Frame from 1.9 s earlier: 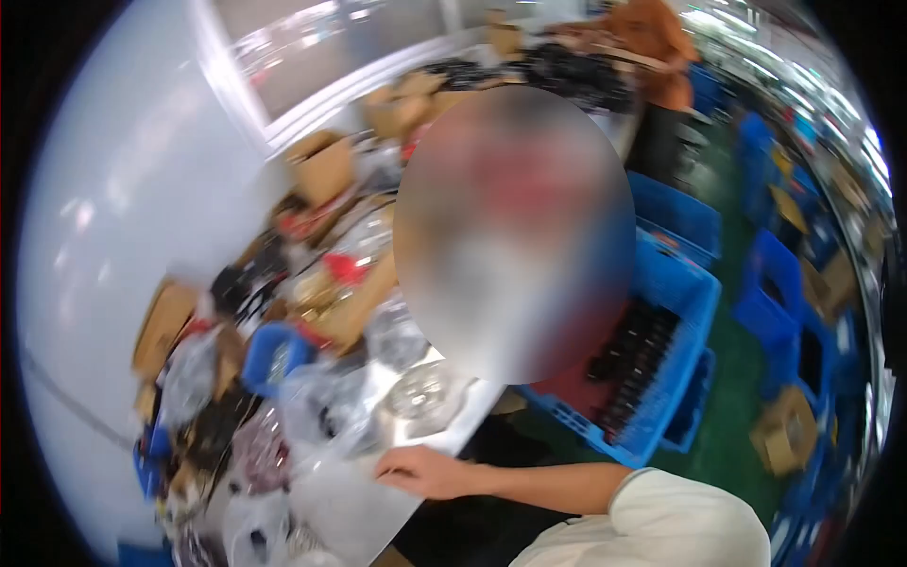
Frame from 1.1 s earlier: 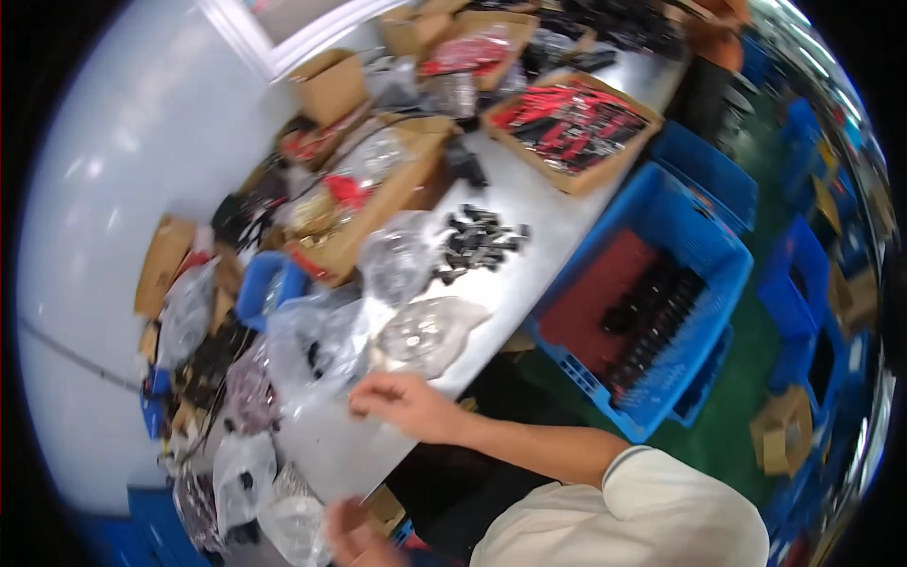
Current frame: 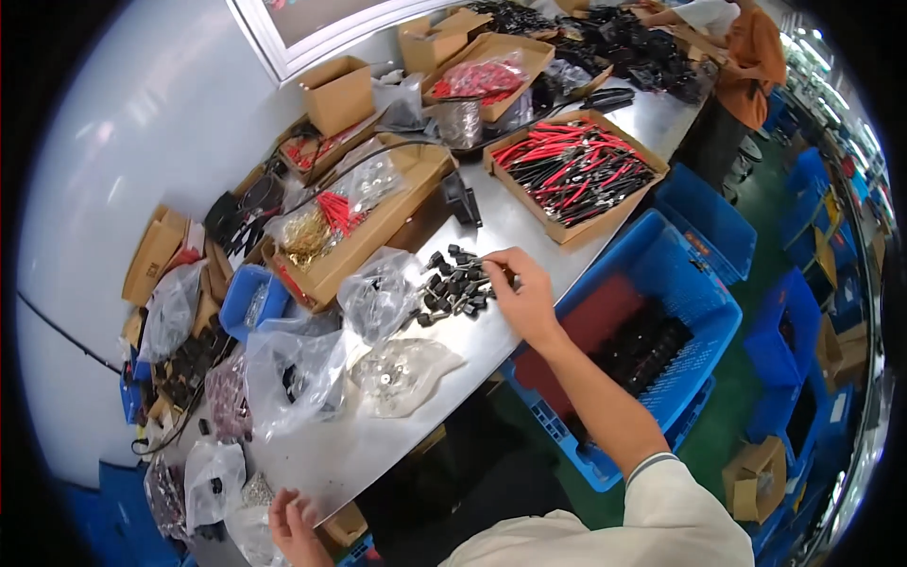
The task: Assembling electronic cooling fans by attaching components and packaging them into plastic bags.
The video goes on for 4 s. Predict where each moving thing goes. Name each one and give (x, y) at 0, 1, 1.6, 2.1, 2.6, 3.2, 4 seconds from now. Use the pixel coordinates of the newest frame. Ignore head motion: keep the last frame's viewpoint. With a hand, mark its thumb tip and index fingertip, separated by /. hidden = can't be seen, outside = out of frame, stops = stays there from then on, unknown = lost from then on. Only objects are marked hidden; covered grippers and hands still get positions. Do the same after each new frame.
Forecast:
left hand: (292, 510)/(287, 495) (625, 450)/(659, 446) (615, 468)/(623, 457) (303, 458)/(300, 449) (293, 456)/(296, 448) (294, 460)/(298, 453) outside
right hand: (485, 267)/(484, 262) (491, 239)/(485, 238) (505, 239)/(499, 236) (516, 241)/(511, 238) (506, 234)/(504, 230) (501, 247)/(499, 244) (528, 220)/(522, 213)

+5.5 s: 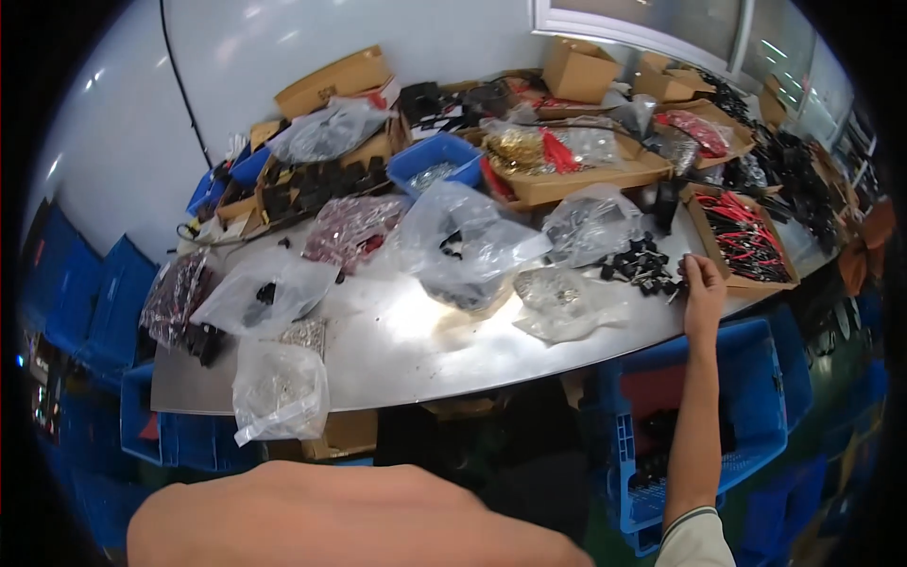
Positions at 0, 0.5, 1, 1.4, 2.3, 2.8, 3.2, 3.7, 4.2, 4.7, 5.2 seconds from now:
black cooling fan on square metal plate: (665, 207) (665, 207) (665, 207) (667, 203) (435, 376) (427, 384) (432, 366) (429, 339) stops
left hand: outside/(501, 566) (393, 414)/(406, 381) (378, 343)/(379, 337) (381, 348)/(383, 341) (342, 398)/(433, 324) (341, 395)/(425, 335) (397, 363)/(409, 346) (556, 382)/(582, 350) (626, 447)/(672, 463) (537, 425)/(540, 402) (486, 438)/(488, 405)
right hand: (689, 259)/(682, 257) (680, 267)/(675, 266) (666, 278)/(667, 275) (655, 215)/(677, 203) (468, 420)/(440, 388) (464, 429)/(465, 373) (463, 410)/(442, 365) (530, 204)/(531, 128) (578, 108)/(571, 56) (516, 277)/(508, 237) (499, 358)/(493, 340)

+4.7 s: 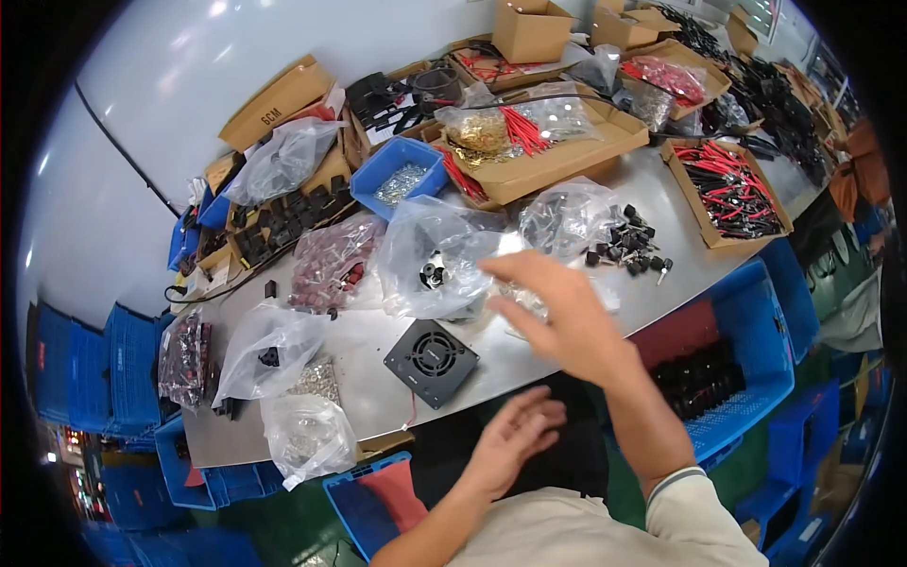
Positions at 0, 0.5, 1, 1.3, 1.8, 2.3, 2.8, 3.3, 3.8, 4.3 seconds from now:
black cooling fan on square metal plate: (431, 361) (431, 361) (431, 361) (431, 361) (437, 361) (432, 384) (410, 400) (413, 381) (409, 380) (417, 376)
left hand: (544, 420)/(545, 393) (500, 439)/(497, 407) (498, 433)/(492, 409) (490, 442)/(485, 418) (406, 414)/(386, 377) (414, 399)/(382, 363) (369, 396)/(372, 367) (361, 286)/(376, 258) (329, 236)/(328, 238) (413, 389)/(406, 365)
right hand: (501, 306)/(487, 268) (499, 365)/(490, 350) (492, 388)/(481, 381) (485, 387)/(476, 368) (470, 353)/(465, 329) (479, 372)/(466, 398) (468, 429)/(452, 413) (630, 266)/(629, 243) (631, 258)/(629, 246) (656, 266)/(657, 252)

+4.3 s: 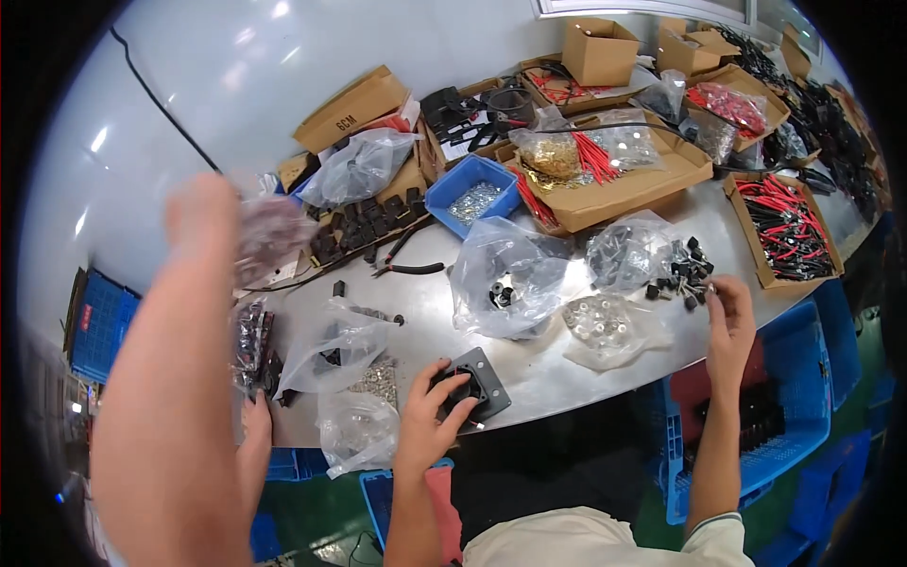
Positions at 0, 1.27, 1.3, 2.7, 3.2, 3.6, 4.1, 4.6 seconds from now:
metal terminal bolt with black knob: (711, 289) (537, 404) (538, 406) (538, 407) (541, 409) (538, 409) (510, 422) (492, 423)
left hand: (464, 400)/(460, 377) (525, 420)/(525, 393) (525, 421)/(525, 395) (530, 416)/(529, 398) (530, 412)/(533, 398) (526, 410)/(530, 399) (502, 431)/(501, 414) (486, 434)/(482, 418)
right hand: (705, 300)/(707, 286) (544, 414)/(538, 399) (545, 416)/(539, 400) (549, 416)/(548, 401) (553, 420)/(552, 403) (551, 417)/(547, 403) (514, 290)/(507, 287) (509, 288)/(502, 284)

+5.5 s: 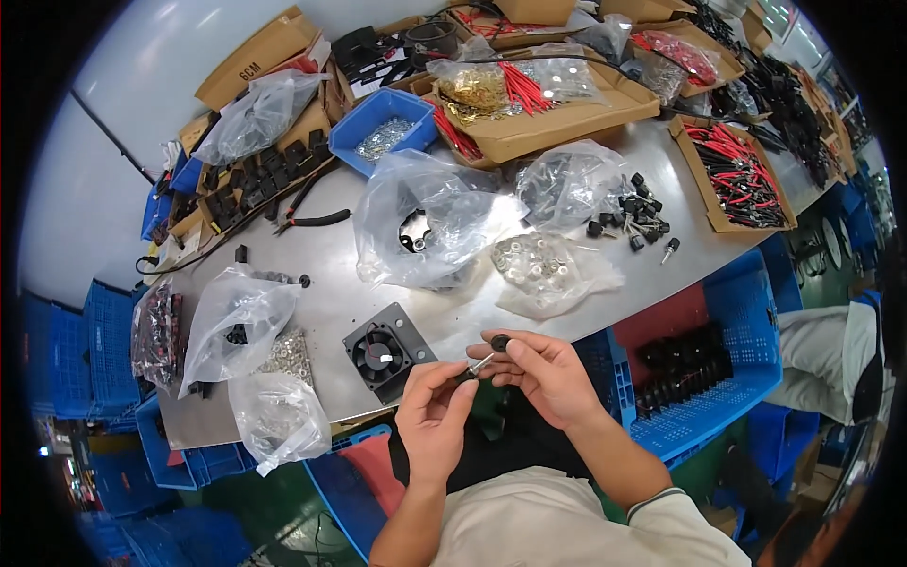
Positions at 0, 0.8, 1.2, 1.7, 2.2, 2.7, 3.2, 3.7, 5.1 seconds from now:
metal terminal bolt with black knob: (473, 370) (463, 371) (456, 375) (470, 442) (468, 449) (463, 457) (499, 449) (497, 453) hidden
small black plastic spacer ring: (500, 342) (484, 350) (490, 354) (462, 311) (440, 274) (422, 245) hidden hidden hidden
left hand: (470, 387)/(460, 365) (464, 386)/(453, 365) (448, 390)/(443, 367) (459, 451)/(462, 435) (449, 456)/(455, 431) (453, 464)/(458, 446) (483, 456)/(492, 440) (484, 459)/(491, 445) (613, 391)/(629, 394)
right hand: (515, 343)/(486, 334) (496, 357)/(475, 340) (497, 365)/(488, 335) (269, 348)/(265, 334) (366, 314)/(353, 298) (433, 249)/(430, 244) (337, 257)/(321, 249) (310, 244)/(306, 235) (444, 238)/(441, 232)

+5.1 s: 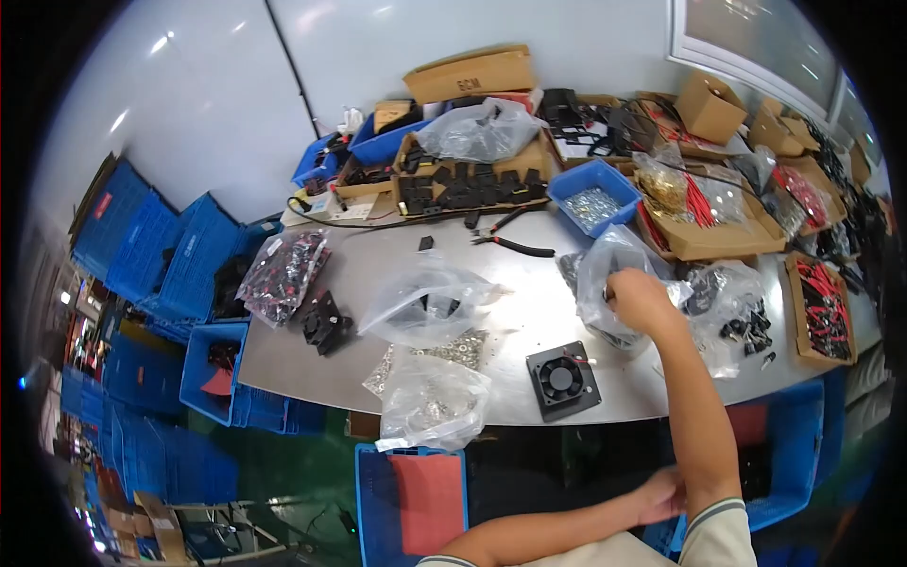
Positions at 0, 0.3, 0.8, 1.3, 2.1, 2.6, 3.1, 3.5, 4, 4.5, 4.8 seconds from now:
black cooling fan on square metal plate: (563, 380) (563, 380) (563, 380) (563, 380) (563, 380) (565, 377) (569, 376) (566, 377) (563, 391) (559, 398) (568, 385)
metal terminal bolt with black knob: hidden hidden (596, 422) (613, 422) (612, 422) (624, 389) (587, 387) hidden hidden hidden hidden
small black plastic spacer ring: hidden (628, 282) (662, 380) (644, 402) (618, 420) (626, 389) hidden hidden hidden hidden hidden
left hand: (695, 466)/(705, 472) (689, 490)/(699, 491) (586, 431)/(594, 413) (612, 434)/(614, 412) (601, 435)/(600, 416) (560, 403)/(556, 361) (561, 403)/(559, 354) (569, 404)/(566, 356) (568, 403)/(562, 365) (571, 408)/(566, 373) (570, 406)/(568, 363)
right hand: (620, 302)/(616, 296) (631, 288)/(624, 275) (667, 392)/(659, 368) (655, 405)/(639, 390) (616, 434)/(615, 407) (624, 401)/(622, 379) (599, 399)/(598, 372) (625, 388)/(616, 367) (441, 304)/(439, 301) (436, 316)/(432, 310) (440, 304)/(439, 299)

